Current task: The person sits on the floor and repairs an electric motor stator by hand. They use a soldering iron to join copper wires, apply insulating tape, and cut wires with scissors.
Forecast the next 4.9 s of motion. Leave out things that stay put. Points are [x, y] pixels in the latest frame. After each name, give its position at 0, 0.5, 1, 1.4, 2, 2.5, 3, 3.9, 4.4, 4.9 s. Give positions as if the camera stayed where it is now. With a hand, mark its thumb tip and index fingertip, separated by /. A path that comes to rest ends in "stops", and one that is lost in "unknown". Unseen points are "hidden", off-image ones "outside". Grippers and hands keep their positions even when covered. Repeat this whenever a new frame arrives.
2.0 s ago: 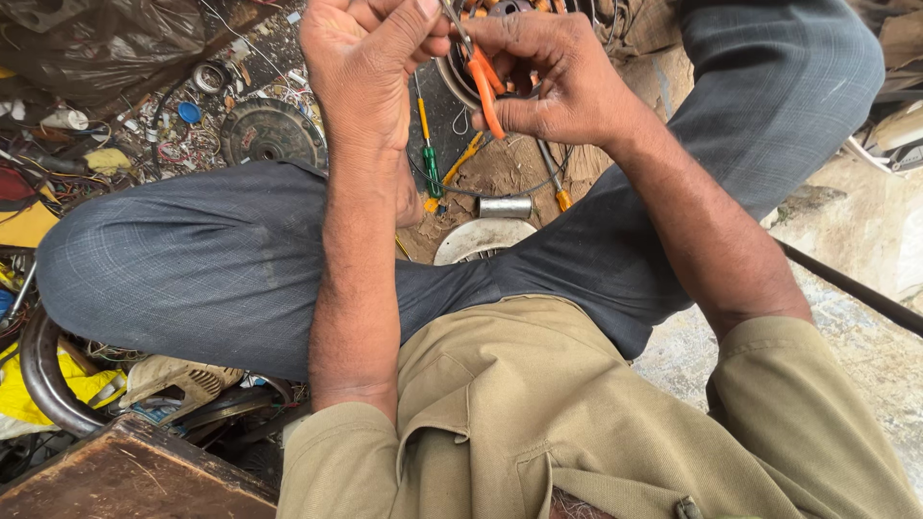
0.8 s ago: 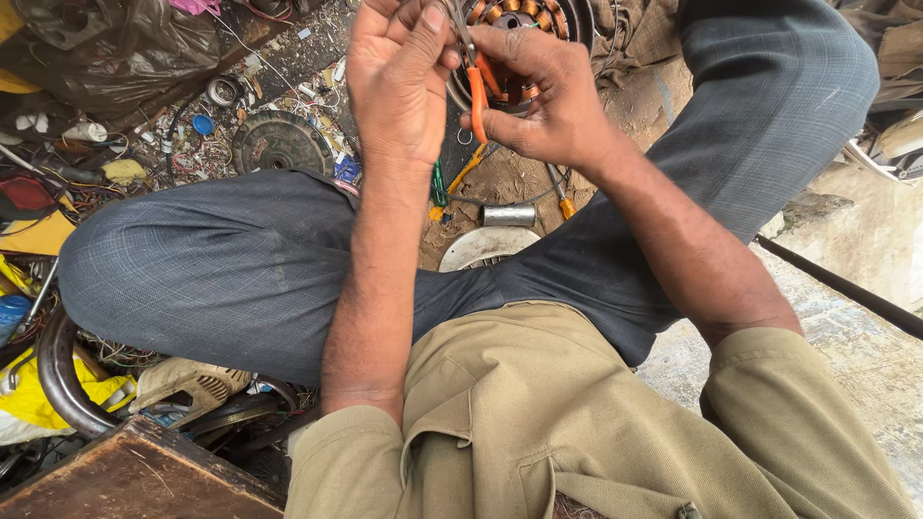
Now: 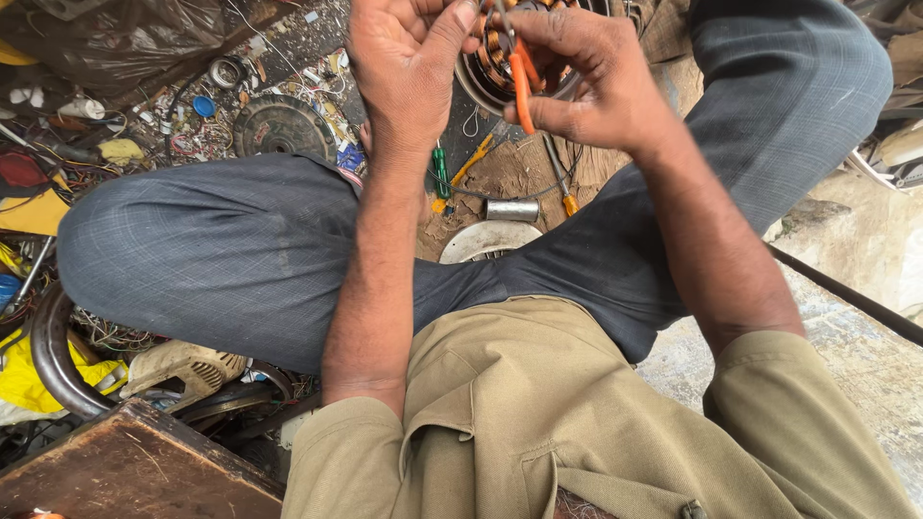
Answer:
orange-handled scissors: [516, 61] [535, 68] [483, 156] [488, 147] [495, 133] [495, 133] hidden hidden hidden hidden
motor stator with copper coils in round housing: [526, 43] [526, 43] [526, 43] [526, 43] [564, 37] [580, 39] [599, 32] [619, 39] [627, 52] [639, 47]
small yellow piece of insulating tape: hidden hidden hidden [461, 18] outside outside [541, 51] hidden hidden [602, 88]
left hand: outside [483, 21]/[471, 12] outside [453, 11]/[457, 7] outside [472, 11]/outside [522, 47]/[537, 37] [567, 80]/[584, 72] [578, 87]/[601, 73] [581, 96]/[603, 80]
right hand: [510, 114]/[507, 28] [553, 113]/[525, 41] [496, 158]/[484, 131] [462, 172]/[464, 168] [538, 10]/outside outside outside/[538, 18] outside/[527, 22] outside/[530, 5] outside/[539, 12]

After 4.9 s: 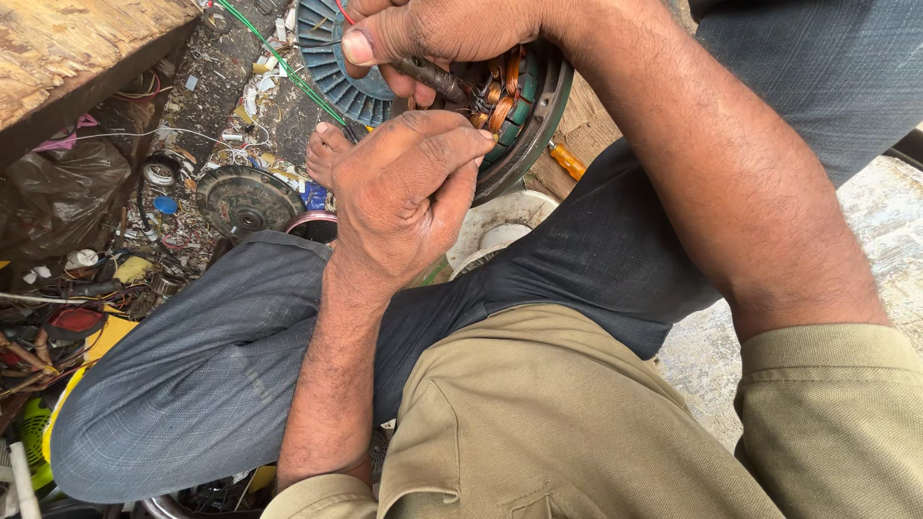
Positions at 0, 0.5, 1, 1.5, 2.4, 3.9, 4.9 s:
motor stator with copper coils in round housing: [485, 108] [488, 110] [487, 112] [484, 111] [487, 112] [506, 103] [502, 107]
left hand: [474, 154]/[482, 136] [479, 156]/[488, 138] [477, 151]/[485, 139] [480, 154]/[486, 142] [481, 149]/[490, 145] [500, 146]/[516, 116] [512, 124]/[526, 113]
right hand: [342, 44]/[379, 71] [343, 47]/[377, 69] [344, 53]/[380, 75] [345, 50]/[378, 72] [346, 52]/[387, 78] [365, 71]/[394, 86] [343, 82]/[362, 84]

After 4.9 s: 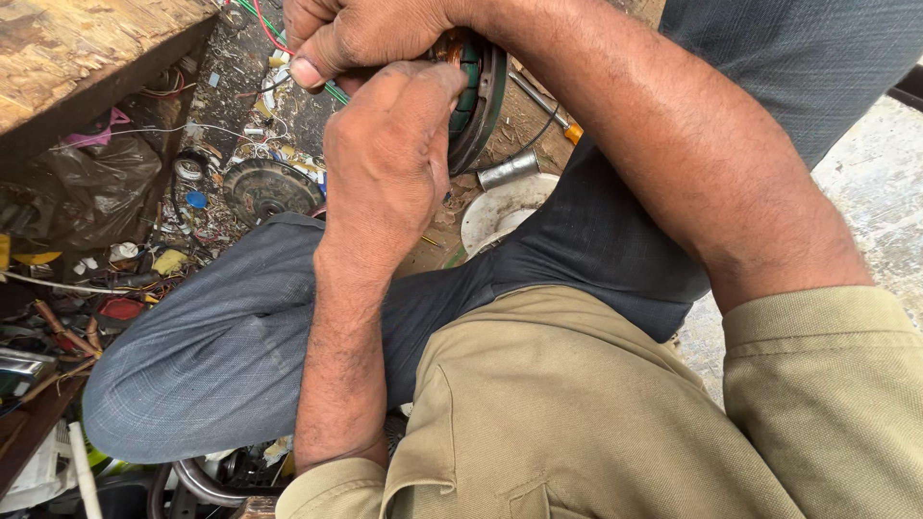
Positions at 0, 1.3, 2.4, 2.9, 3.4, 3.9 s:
motor stator with copper coils in round housing: [450, 84] [430, 78] [437, 68] [428, 67] [436, 65] [423, 61]
left hand: [447, 97]/[453, 83] [412, 98]/[403, 75] [430, 88]/[439, 68] [416, 81]/[406, 54] [431, 72]/[431, 69] [395, 81]/[393, 63]
right hand: [295, 76]/[319, 77] [288, 75]/[301, 62] [279, 61]/[280, 50] [275, 67]/[281, 59] stops

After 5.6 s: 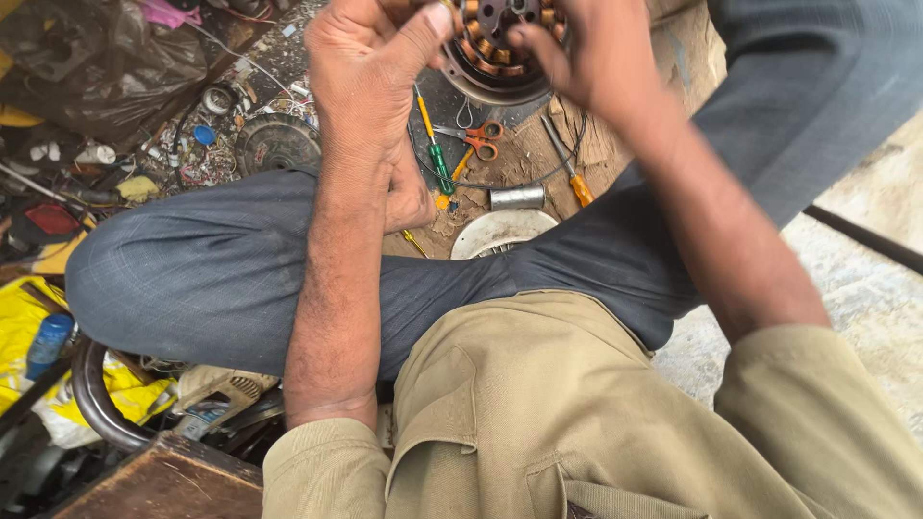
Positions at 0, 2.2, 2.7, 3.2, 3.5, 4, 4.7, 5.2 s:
orange-handled scissors: [475, 137] [492, 103] [499, 104] [517, 76] [510, 107] [514, 91] [480, 133] [518, 133]
motor stator with copper coils in round housing: [502, 29] [493, 71] stops
small yellow piece of insulating tape: [450, 12] hidden hidden hidden [493, 51] hidden hidden [469, 49]
right hand: [534, 47]/[550, 17] [483, 154]/[471, 82] [484, 157]/[473, 79] [495, 129]/[501, 55] [498, 156]/[496, 71] [501, 141]/[498, 63] [485, 145]/[477, 120] [486, 158]/[493, 153]

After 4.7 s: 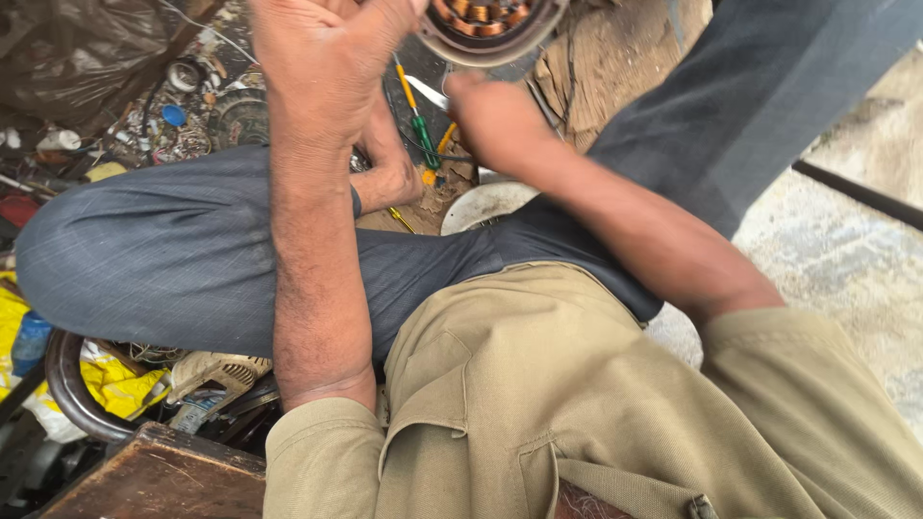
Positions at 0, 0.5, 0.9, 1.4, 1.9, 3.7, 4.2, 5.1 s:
orange-handled scissors: [454, 110] [498, 109] [507, 110] [507, 110] [507, 110] [507, 110] hidden hidden
motor stator with copper coils in round housing: [485, 9] [485, 9] [485, 9] [485, 9] [485, 9] [511, 34] [535, 56] [557, 52]
small yellow piece of insulating tape: hidden [421, 13] [443, 12] [468, 11] [493, 10] outside [539, 49] [559, 52]
left hand: outside [407, 4]/outside [466, 27]/[475, 1] [489, 27]/outside [486, 23]/outside outside [527, 49]/[545, 28] [545, 56]/[548, 30]
right hand: [461, 122]/[450, 96] [467, 137]/[473, 131] [499, 21]/[469, 33] [504, 27]/[484, 23] [502, 27]/[498, 13] outside outside outside

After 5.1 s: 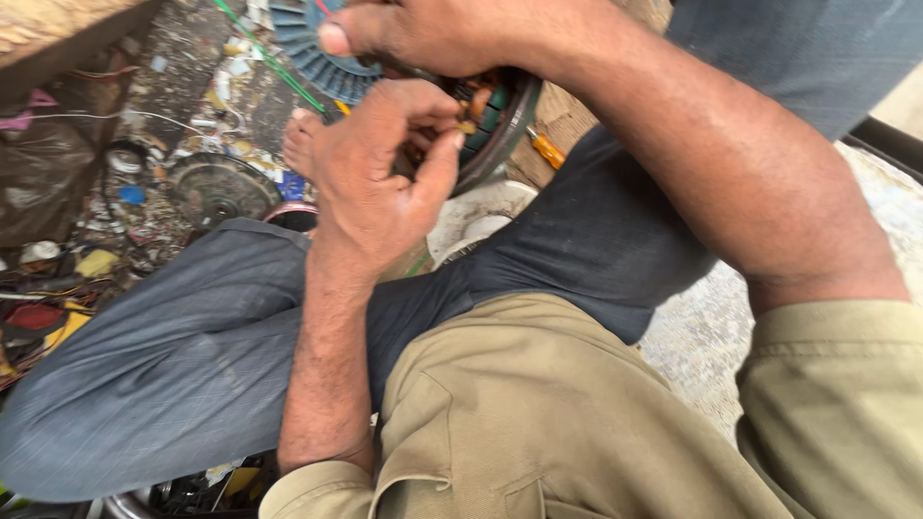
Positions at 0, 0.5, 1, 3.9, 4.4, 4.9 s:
left hand: [452, 133]/[440, 113] [454, 131]/[449, 114] [465, 132]/[466, 122] [456, 124]/[457, 128] [438, 137]/[456, 121] [417, 123]/[406, 115]

